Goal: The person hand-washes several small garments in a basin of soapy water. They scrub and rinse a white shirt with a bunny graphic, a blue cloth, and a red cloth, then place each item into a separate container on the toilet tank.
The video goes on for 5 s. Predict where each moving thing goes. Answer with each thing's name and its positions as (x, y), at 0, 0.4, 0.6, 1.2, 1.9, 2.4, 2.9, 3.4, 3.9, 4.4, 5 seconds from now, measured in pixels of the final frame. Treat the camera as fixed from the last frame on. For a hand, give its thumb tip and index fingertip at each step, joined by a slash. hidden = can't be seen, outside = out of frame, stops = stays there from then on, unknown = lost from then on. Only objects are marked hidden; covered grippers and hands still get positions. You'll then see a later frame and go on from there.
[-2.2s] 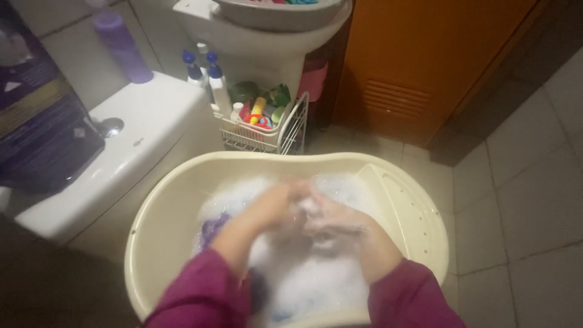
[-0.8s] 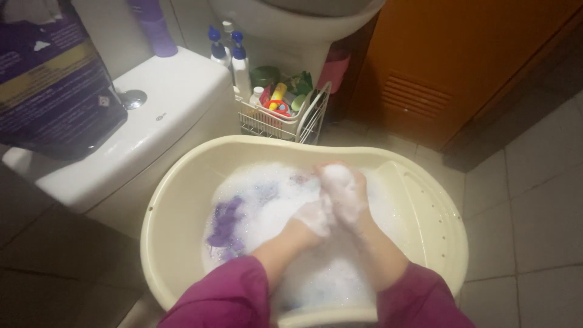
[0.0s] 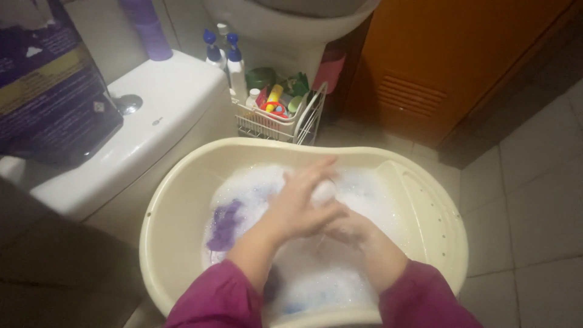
small white garment with purple trim: (322, 194) (325, 193) (318, 187) (311, 175) outside outside stops
white shirt with pink bunny graphic: hidden hidden hidden hidden hidden (304, 207) (334, 186) (305, 183) (343, 125) (308, 250) (327, 248)
left hand: (338, 206)/(333, 174) (339, 195)/(339, 174) (334, 184)/(329, 174) (312, 185)/(301, 158) outside (296, 217)/(300, 196) (302, 214)/(305, 185) (250, 151)/(262, 150) (263, 4)/(282, 5) (283, 212)/(292, 213) (293, 238)/(294, 217)
right hand: (311, 227)/(293, 200) (302, 223)/(292, 208) (300, 224)/(293, 214) (307, 186)/(326, 151) (299, 214)/(298, 199) (315, 217)/(311, 193) (334, 160)/(327, 165) (354, 169)/(362, 149) (448, 37)/(421, 33) (341, 259)/(330, 261) (364, 253)/(340, 233)

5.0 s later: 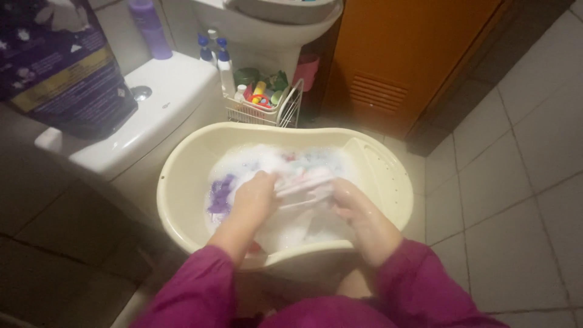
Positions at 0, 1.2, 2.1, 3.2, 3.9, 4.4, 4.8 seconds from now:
white shirt with pink bunny graphic: (302, 196) (319, 175) (285, 179) (282, 185) stops
left hand: (277, 195)/(278, 179) (276, 177)/(272, 167) (316, 174)/(311, 177) (319, 175)/(310, 180) stops
right hand: (325, 187)/(309, 178) (353, 125)/(322, 137) (323, 154)/(284, 161) (319, 156)/(287, 161) (315, 156)/(287, 160) (311, 156)/(287, 160) (309, 156)/(286, 159)

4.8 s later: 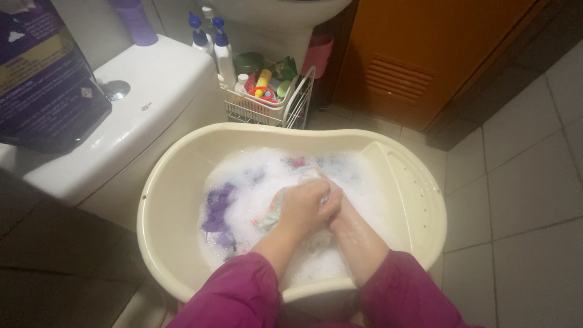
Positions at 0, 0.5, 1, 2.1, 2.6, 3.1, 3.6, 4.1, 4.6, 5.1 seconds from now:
white shirt with pink bunny graphic: (291, 200) (291, 201) (292, 200) (292, 200) (292, 200) (293, 200) (293, 200) (289, 199) (305, 200) (305, 197)
left hand: (338, 194)/(323, 201) (338, 193)/(323, 201) (338, 193)/(323, 201) (338, 193)/(323, 201) (338, 194)/(324, 201) (339, 194)/(326, 201) (335, 190)/(325, 195) (332, 203)/(330, 204) (288, 155)/(282, 164) (284, 150)/(278, 159)
right hand: (323, 165)/(296, 168) (320, 167)/(297, 168) (317, 167)/(297, 168) (315, 167)/(300, 167) (313, 168)/(299, 169) (315, 167)/(300, 168) (312, 168)/(298, 170) (314, 174)/(297, 176) (312, 170)/(291, 171) (315, 165)/(291, 164)

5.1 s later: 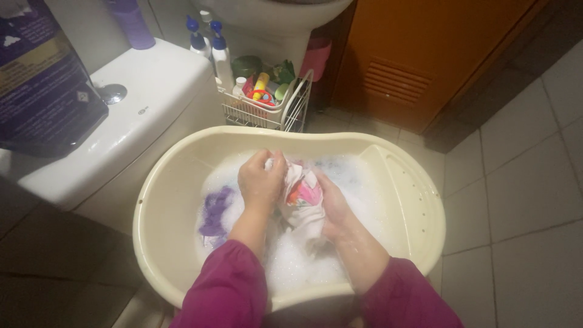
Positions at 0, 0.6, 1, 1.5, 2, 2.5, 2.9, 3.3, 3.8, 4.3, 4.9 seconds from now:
white shirt with pink bunny graphic: (302, 200) (302, 200) (304, 201) (312, 198) (317, 191) (317, 192) (318, 192) (318, 193) (321, 191) (290, 203) (307, 217)
left hand: (280, 153)/(274, 162) (280, 153)/(274, 162) (282, 153)/(275, 163) (303, 167)/(301, 176) (297, 158)/(295, 166) (297, 158)/(294, 164) (297, 157)/(293, 163) (298, 157)/(294, 163) (299, 157)/(296, 168) (324, 187)/(321, 189) (312, 174)/(307, 176)
right hand: (312, 168)/(287, 167) (304, 178)/(291, 175) (310, 172)/(293, 171) (328, 163)/(312, 163) (354, 155)/(338, 149) (352, 155)/(338, 150) (355, 151)/(338, 148) (355, 153)/(341, 150) (354, 155)/(340, 154) (317, 176)/(303, 179) (311, 183)/(297, 186)

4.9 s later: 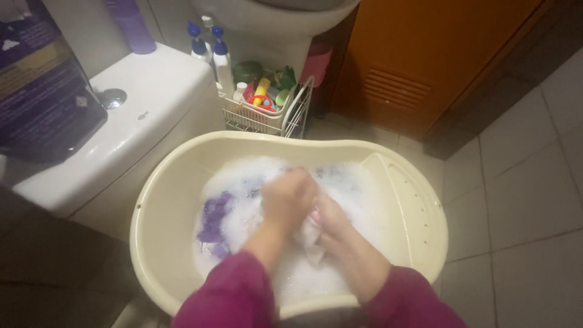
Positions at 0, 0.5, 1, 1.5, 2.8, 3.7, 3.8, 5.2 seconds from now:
white shirt with pink bunny graphic: (310, 226) (304, 214) (320, 207) (294, 192) (292, 212) (297, 189) (306, 185) (310, 226)
left hand: (314, 183)/(309, 185) (319, 183)/(312, 187) (318, 186)/(314, 173) (265, 147)/(272, 149) (339, 213)/(337, 213) (264, 150)/(263, 134) (282, 157)/(280, 138) (327, 188)/(324, 184)
right hand: (313, 192)/(299, 195) (314, 186)/(301, 189) (323, 182)/(313, 179) (329, 176)/(310, 176) (312, 178)/(293, 186) (330, 171)/(317, 168) (333, 163)/(312, 160) (316, 182)/(296, 189)

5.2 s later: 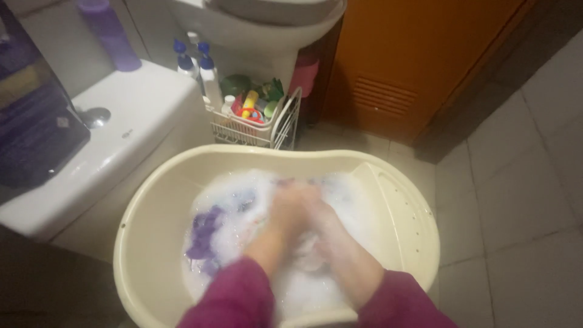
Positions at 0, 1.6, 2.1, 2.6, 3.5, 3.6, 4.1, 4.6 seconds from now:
white shirt with pink bunny graphic: (301, 237) (314, 217) (306, 225) (302, 223) (303, 232) (296, 223) (295, 211) (305, 229)
left hand: (317, 197)/(314, 193) (288, 175)/(287, 165) (316, 197)/(314, 197) (309, 198)/(307, 196) (314, 192)/(306, 174) (294, 187)/(287, 178) (311, 179)/(300, 181) (317, 206)/(317, 203)
right hand: (306, 192)/(286, 199) (321, 178)/(304, 176) (309, 191)/(291, 189) (302, 204)/(284, 202) (307, 180)/(293, 186) (302, 186)/(293, 189) (307, 186)/(297, 186) (309, 211)/(297, 209)

